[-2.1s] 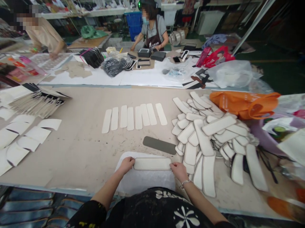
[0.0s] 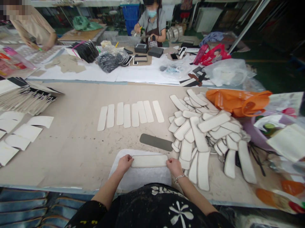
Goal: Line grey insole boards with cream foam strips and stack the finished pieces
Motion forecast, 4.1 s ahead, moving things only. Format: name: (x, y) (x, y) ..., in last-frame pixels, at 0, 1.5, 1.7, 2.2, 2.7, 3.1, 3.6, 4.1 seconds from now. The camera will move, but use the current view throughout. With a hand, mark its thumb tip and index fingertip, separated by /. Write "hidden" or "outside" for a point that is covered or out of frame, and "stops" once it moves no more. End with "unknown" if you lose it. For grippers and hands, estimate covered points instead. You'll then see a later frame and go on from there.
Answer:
left hand: (132, 159)/(131, 161) (133, 168)/(136, 166) (133, 168)/(136, 167) (132, 169)/(136, 166) (133, 167)/(135, 166) (146, 172)/(149, 163) (139, 171)/(140, 158) (137, 168)/(140, 159)
right hand: (168, 162)/(168, 165) (168, 161)/(168, 163) (168, 161)/(168, 163) (152, 171)/(149, 160) (161, 168)/(161, 155) (161, 168)/(162, 156) unknown

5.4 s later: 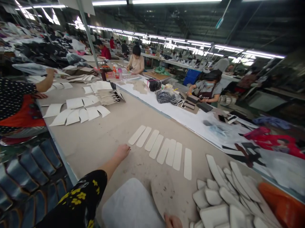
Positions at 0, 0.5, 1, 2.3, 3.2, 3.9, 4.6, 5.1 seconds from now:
cream foam strip: (137, 135) (138, 134) (135, 146) (156, 213) stops
left hand: (130, 149)/(130, 149) (134, 144)/(133, 146) (130, 156)/(129, 157) (145, 189)/(143, 192) stops

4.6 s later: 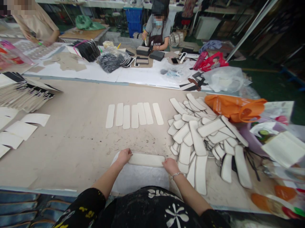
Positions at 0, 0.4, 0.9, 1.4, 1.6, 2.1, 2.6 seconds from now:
left hand: (131, 154)/(131, 154) (131, 154)/(131, 154) (131, 154)/(131, 154) (131, 154)/(131, 154) (131, 154)/(131, 154) (131, 154)/(130, 152) (153, 179)/(157, 167)
right hand: (164, 162)/(165, 166) (164, 162)/(165, 165) (164, 162)/(165, 165) (165, 163)/(168, 166) (156, 166)/(155, 160) (155, 172)/(156, 158) (154, 172)/(156, 159)

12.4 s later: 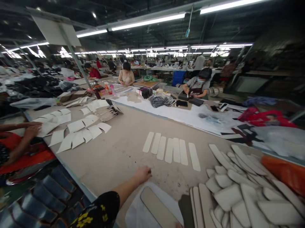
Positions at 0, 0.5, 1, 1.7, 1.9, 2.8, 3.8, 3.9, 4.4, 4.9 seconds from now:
cream foam strip: (148, 142) (149, 141) (151, 144) (155, 207) (149, 208) (159, 209) stops
grey insole board: hidden hidden (157, 205) (163, 205) stops
left hand: (153, 175)/(152, 176) (148, 153)/(146, 153) (148, 153)/(148, 154) (144, 192)/(142, 196) (145, 196)/(143, 199) (144, 191)/(143, 195) (144, 192)/(142, 193) stops

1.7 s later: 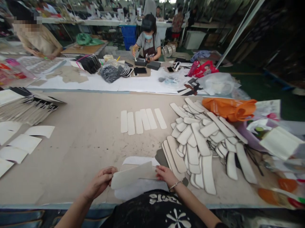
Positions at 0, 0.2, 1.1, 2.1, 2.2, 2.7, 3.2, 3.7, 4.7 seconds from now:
cream foam strip: (133, 175) (125, 182) (140, 172) stops
left hand: (114, 175)/(115, 178) (115, 178)/(115, 180) (122, 169)/(122, 173) (124, 169)/(123, 170) stops
right hand: (155, 169)/(154, 169) (152, 171)/(151, 171) (157, 174)/(157, 178) (157, 173)/(159, 179) stops

